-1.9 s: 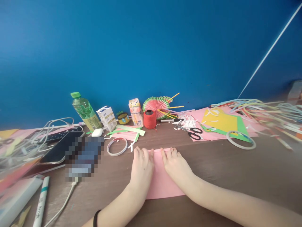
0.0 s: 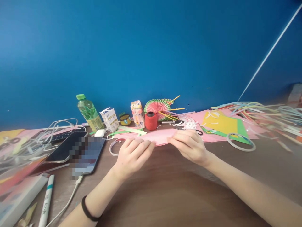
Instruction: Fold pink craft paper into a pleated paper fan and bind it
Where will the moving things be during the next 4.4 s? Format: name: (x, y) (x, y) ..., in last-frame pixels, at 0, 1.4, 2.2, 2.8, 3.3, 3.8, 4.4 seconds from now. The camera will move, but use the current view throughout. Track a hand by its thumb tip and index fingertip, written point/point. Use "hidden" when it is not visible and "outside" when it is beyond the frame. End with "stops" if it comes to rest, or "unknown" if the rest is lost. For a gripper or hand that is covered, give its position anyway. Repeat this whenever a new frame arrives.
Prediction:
pink paper sheet with green edges: (159, 137) (158, 147) (158, 148) (159, 147) (159, 147) (159, 147) (163, 146)
left hand: (147, 147)/(154, 145) (151, 158)/(153, 160) (152, 160)/(153, 160) (152, 161)/(156, 160) (153, 159)/(158, 162) (152, 164)/(151, 162) (147, 142)/(147, 148)
right hand: (175, 142)/(166, 142) (169, 156)/(170, 155) (169, 158)/(171, 157) (169, 158)/(166, 158) (169, 158)/(165, 161) (172, 161)/(169, 159) (172, 138)/(169, 139)

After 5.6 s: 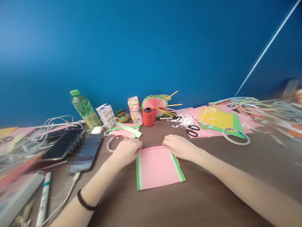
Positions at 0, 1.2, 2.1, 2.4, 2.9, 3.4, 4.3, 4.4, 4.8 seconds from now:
pink paper sheet with green edges: (158, 166) (159, 167) (158, 169) (157, 168) (159, 157) (155, 140) (153, 144) stops
left hand: (135, 150)/(138, 153) (140, 164)/(142, 156) (145, 152)/(148, 154) (143, 151)/(149, 151) (148, 144)/(149, 145) (147, 147)/(149, 148) (147, 153)/(149, 155) stops
right hand: (169, 145)/(166, 148) (171, 156)/(166, 153) (167, 151)/(157, 148) (162, 149)/(156, 146) (165, 140)/(161, 141) (167, 144)/(163, 144) (165, 147)/(165, 150) stops

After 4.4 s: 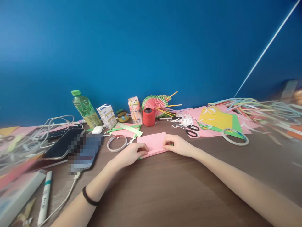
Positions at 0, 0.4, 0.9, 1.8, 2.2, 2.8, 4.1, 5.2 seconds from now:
pink paper sheet with green edges: (153, 144) (154, 145) (154, 145) (155, 144) (155, 144) (153, 145) (156, 158) (157, 159)
left hand: (146, 153)/(148, 155) (148, 154)/(148, 156) (146, 155)/(147, 156) (146, 153)/(155, 155) (147, 154)/(154, 157) (143, 159)/(145, 157) (140, 145)/(140, 148) (137, 147)/(140, 150)
right hand: (165, 147)/(166, 150) (165, 149)/(166, 149) (166, 151)/(167, 150) (166, 150)/(159, 155) (165, 151)/(160, 156) (171, 148)/(168, 152) (166, 143)/(166, 145) (168, 144)/(168, 147)

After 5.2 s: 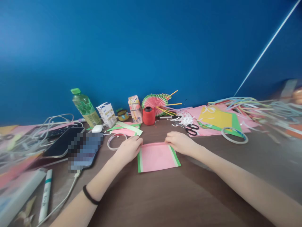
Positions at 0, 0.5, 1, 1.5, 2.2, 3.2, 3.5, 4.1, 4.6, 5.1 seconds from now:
pink paper sheet with green edges: (158, 157) (158, 157) (158, 158) (158, 158) (158, 158) (152, 157) (150, 155) (155, 149) (155, 142) (154, 143)
left hand: (138, 145)/(140, 148) (139, 146)/(143, 149) (140, 151)/(143, 152) (141, 156)/(145, 151) (146, 154)/(151, 147) (142, 143)/(145, 142) (142, 142)/(147, 141) (141, 141)/(145, 140) (144, 148)/(144, 151) (144, 149)/(146, 152)
right hand: (168, 142)/(168, 145) (171, 143)/(168, 145) (170, 148)/(167, 148) (169, 149)/(166, 150) (167, 150)/(160, 144) (162, 140)/(157, 143) (161, 143)/(155, 142) (167, 136)/(161, 137) (170, 143)/(165, 147) (166, 144)/(165, 146)

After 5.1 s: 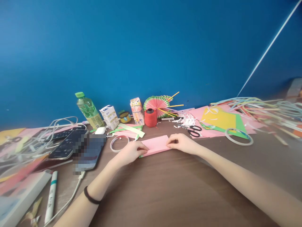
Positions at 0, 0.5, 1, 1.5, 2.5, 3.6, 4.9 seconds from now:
pink paper sheet with green edges: (156, 145) (156, 145) (157, 146) (157, 146) (157, 145) (156, 142) (160, 156)
left hand: (147, 151)/(149, 154) (147, 154)/(150, 152) (148, 154)/(150, 152) (147, 155)/(149, 153) (148, 155)/(155, 156) (142, 144)/(144, 147) (142, 148)/(145, 148)
right hand: (168, 146)/(168, 148) (169, 147)/(171, 147) (169, 147)/(171, 147) (169, 148)/(171, 148) (169, 148)/(160, 153) (169, 146)/(166, 143) (171, 146)/(171, 147)

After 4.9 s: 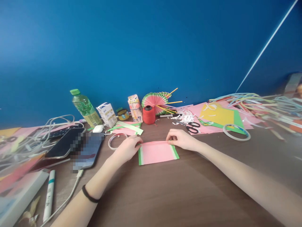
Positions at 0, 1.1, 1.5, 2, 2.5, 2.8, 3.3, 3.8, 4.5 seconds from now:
pink paper sheet with green edges: (158, 153) (158, 153) (159, 153) (158, 154) (159, 154) (158, 154) (157, 152) (157, 150) (156, 144)
left hand: (139, 145)/(143, 145) (140, 149)/(143, 150) (142, 155)/(147, 150) (143, 156)/(152, 146) (145, 153)/(150, 148) (148, 149)/(149, 148) (145, 146)/(151, 143) (147, 145)/(155, 138) (149, 151)/(149, 150)
right hand: (168, 142)/(169, 143) (173, 145)/(168, 146) (173, 151)/(169, 150) (170, 154)/(160, 144) (171, 149)/(161, 144) (163, 146)/(161, 147) (163, 142)/(158, 143) (163, 143)/(160, 144) (165, 144)/(162, 145)

